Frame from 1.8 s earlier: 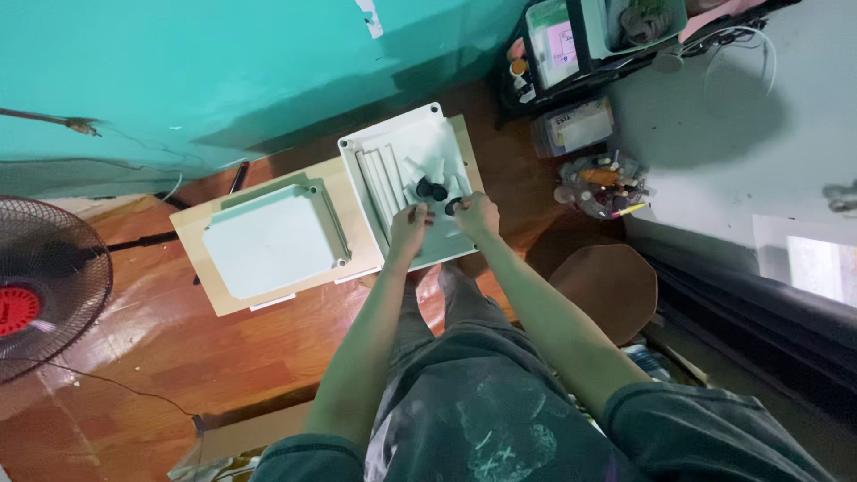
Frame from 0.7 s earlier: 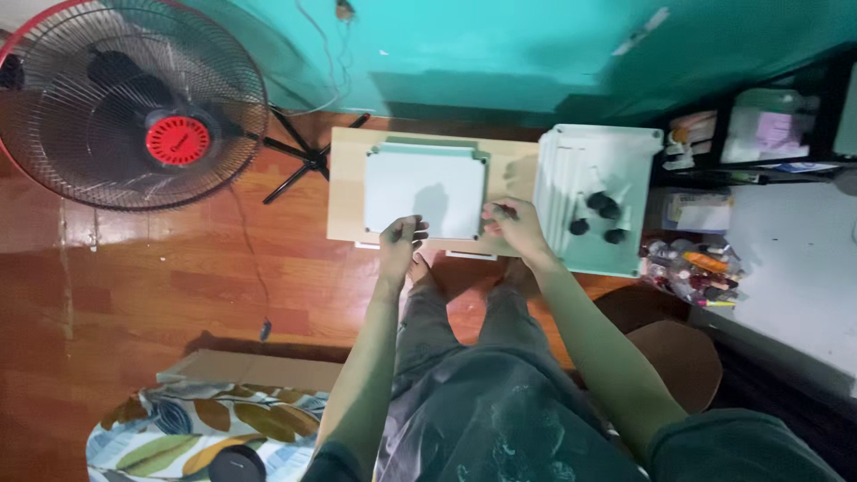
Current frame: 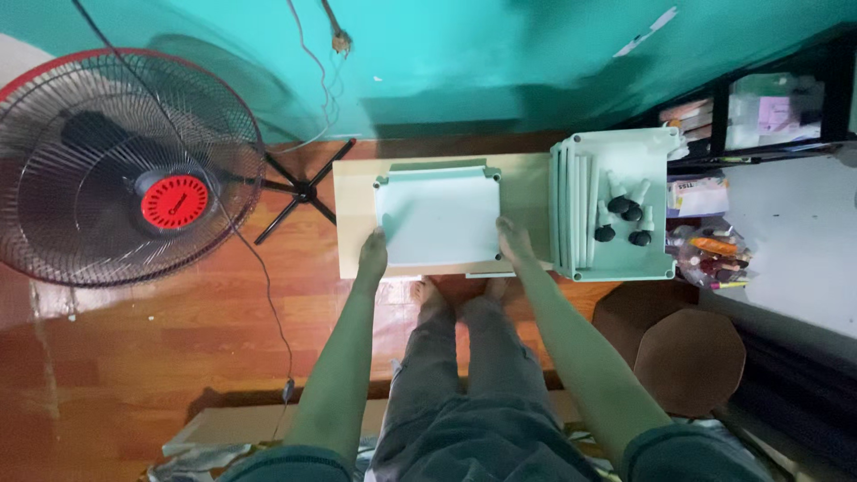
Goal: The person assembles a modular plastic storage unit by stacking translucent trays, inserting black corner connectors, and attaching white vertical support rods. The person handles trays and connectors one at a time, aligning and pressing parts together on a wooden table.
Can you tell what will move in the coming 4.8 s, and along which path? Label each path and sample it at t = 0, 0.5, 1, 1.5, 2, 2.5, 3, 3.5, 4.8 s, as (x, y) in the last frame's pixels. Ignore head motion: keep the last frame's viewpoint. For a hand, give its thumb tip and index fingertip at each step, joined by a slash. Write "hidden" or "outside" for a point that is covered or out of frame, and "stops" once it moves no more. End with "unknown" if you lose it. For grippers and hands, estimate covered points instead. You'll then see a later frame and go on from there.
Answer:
white plastic tray: (439, 217) (447, 187) (537, 195) (569, 219) (564, 214) (591, 227) (669, 183) (700, 177) (633, 200)
left hand: (380, 226)/(384, 226) (365, 207)/(381, 208) (362, 247)/(395, 225) (434, 273)/(443, 242) (439, 266)/(444, 229) (474, 247)/(482, 224) (587, 265)/(561, 235) (614, 269)/(575, 250) (570, 270)/(563, 256)
right hand: (498, 219)/(497, 218) (520, 180)/(522, 173) (713, 181)/(665, 184) (705, 234)/(691, 222) (686, 235)/(676, 218) (675, 255)/(681, 233) (787, 202)/(829, 180) (725, 244)/(724, 248) (674, 253)/(665, 236)

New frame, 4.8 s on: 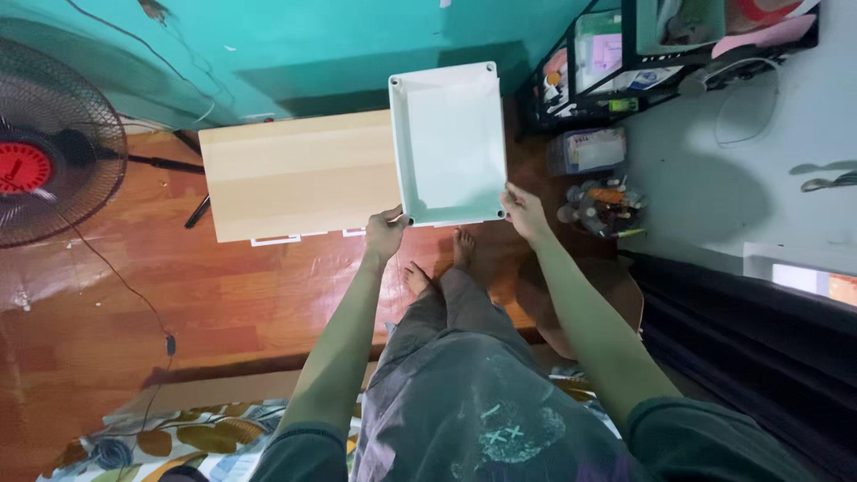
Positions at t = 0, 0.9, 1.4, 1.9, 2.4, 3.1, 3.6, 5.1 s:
left hand: (407, 217)/(404, 205) (317, 243)/(324, 232) (245, 265)/(258, 256) (223, 266)/(241, 258) (251, 285)/(269, 276) (258, 289)/(277, 281) (265, 283)/(283, 274) (364, 219)/(375, 227)
right hand: (503, 196)/(502, 183) (423, 219)/(418, 214) (348, 243)/(347, 235) (316, 251)/(313, 241) (345, 276)/(344, 265) (358, 271)/(352, 263) (370, 268)/(364, 262) (479, 233)/(468, 229)

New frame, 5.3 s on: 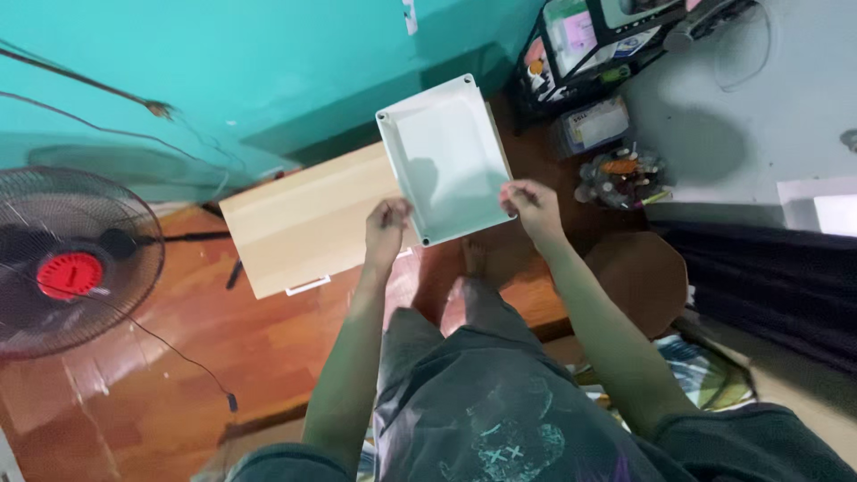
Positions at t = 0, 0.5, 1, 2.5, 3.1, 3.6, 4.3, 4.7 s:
white plastic tray: (446, 159) (449, 161) (445, 160) (278, 226) (287, 233) (289, 227) (283, 223) (295, 230)
left hand: (399, 205)/(406, 206) (409, 196)/(402, 187) (402, 199)/(394, 189) (206, 277)/(213, 255) (178, 278)/(195, 250) (192, 268)/(223, 255) (202, 254)/(229, 243) (180, 262)/(212, 245)
right hand: (513, 190)/(506, 189) (505, 175)/(506, 167) (506, 170)/(509, 164) (371, 190)/(359, 193) (377, 198)/(369, 182) (372, 186)/(353, 181) (354, 195)/(347, 179) (380, 173)/(368, 168)

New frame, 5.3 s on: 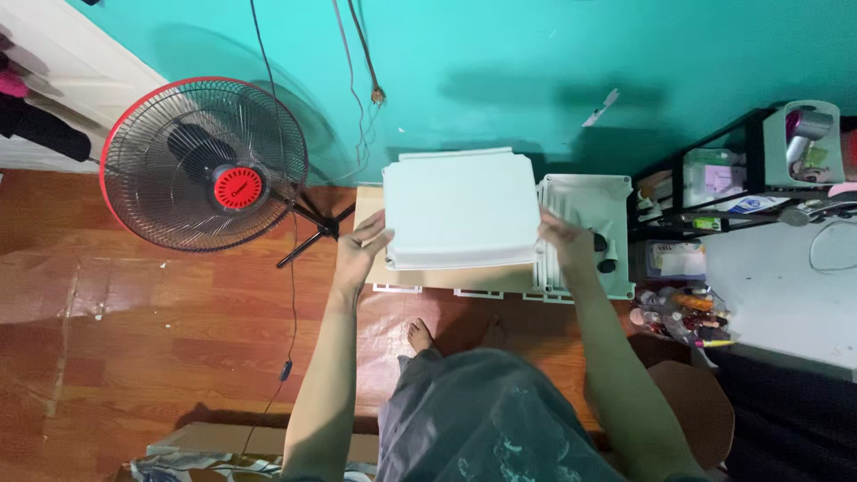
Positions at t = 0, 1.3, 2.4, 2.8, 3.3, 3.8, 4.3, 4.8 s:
white plastic tray: (462, 210) (441, 235) (436, 243) stops
black caster wheel with white stem: hidden (606, 273) (606, 273) (598, 270) (599, 273) (590, 247) (512, 210) (472, 225)
left hand: (389, 235)/(389, 220) (389, 256)/(386, 244) (539, 255)/(541, 252) (564, 240)/(561, 251) (564, 243)/(566, 249) (558, 230)/(561, 237) (519, 222)/(511, 202) (474, 251)/(462, 223)
right hand: (542, 229)/(540, 213) (485, 265)/(495, 256) (578, 262)/(574, 262) (611, 255)/(617, 252) (609, 260)/(629, 252) (601, 242)/(607, 239) (547, 209)/(541, 193) (509, 228)/(501, 212)

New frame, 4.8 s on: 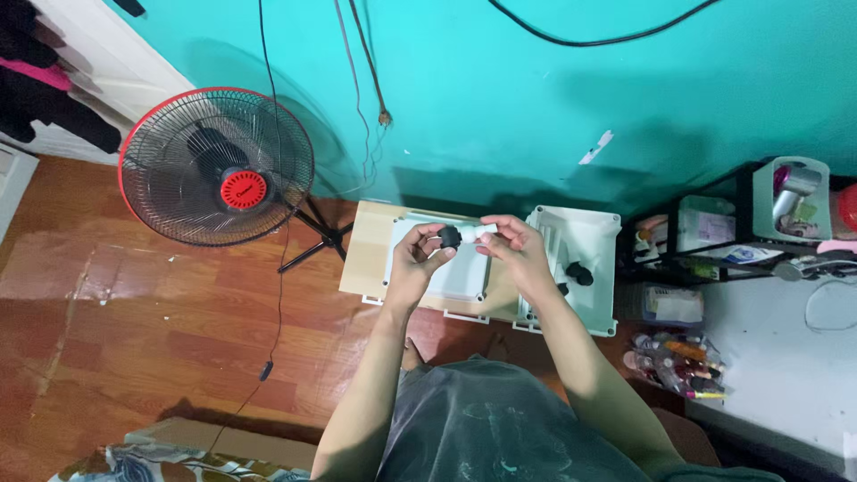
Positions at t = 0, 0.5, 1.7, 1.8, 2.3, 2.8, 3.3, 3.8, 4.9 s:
black caster wheel with white stem: (461, 236) (453, 236) (498, 248) (495, 245) (489, 244) (488, 241) (489, 236) (485, 233) (489, 228)
left hand: (453, 252)/(445, 227) (442, 244)/(435, 227) (478, 246)/(474, 216) (475, 254)/(471, 214) (474, 259)/(471, 214) stops
right hand: (485, 235)/(481, 221) (478, 229)/(470, 237) (495, 235)/(502, 237) (492, 232)/(499, 232) (488, 233)/(494, 233) (485, 239)/(485, 228) (485, 224)/(494, 222) (481, 222)/(487, 214) (495, 211)/(500, 217)

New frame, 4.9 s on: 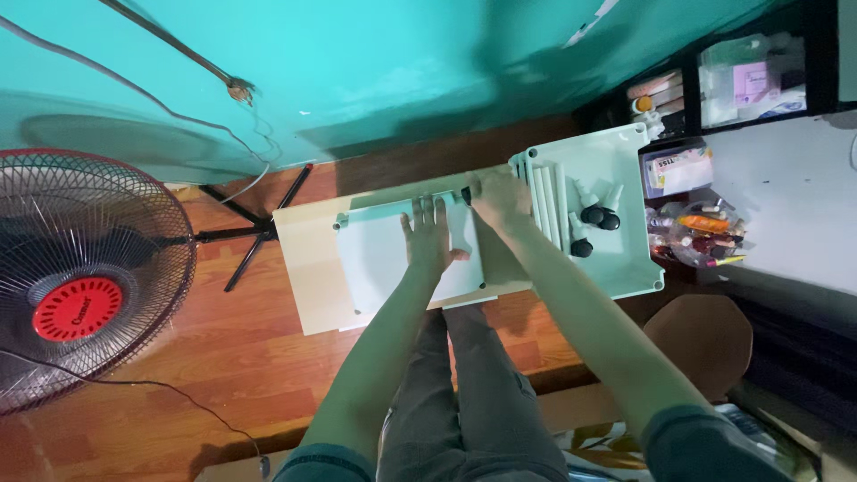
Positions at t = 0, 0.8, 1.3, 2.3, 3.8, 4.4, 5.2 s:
black caster wheel with white stem: (580, 241) (580, 241) (580, 241) (580, 241) (589, 313) (437, 445) (341, 400)
left hand: (466, 259)/(434, 197) (469, 256)/(436, 195) (471, 253)/(438, 193) (469, 248)/(437, 199) (543, 313)/(542, 299) (408, 447)/(401, 415) (323, 410)/(324, 389)
right hand: (471, 182)/(480, 186) (472, 209)/(467, 193) (471, 203)/(471, 184) (550, 246)/(546, 249) (585, 335)/(593, 305) outside/(445, 472) (348, 428)/(336, 391)

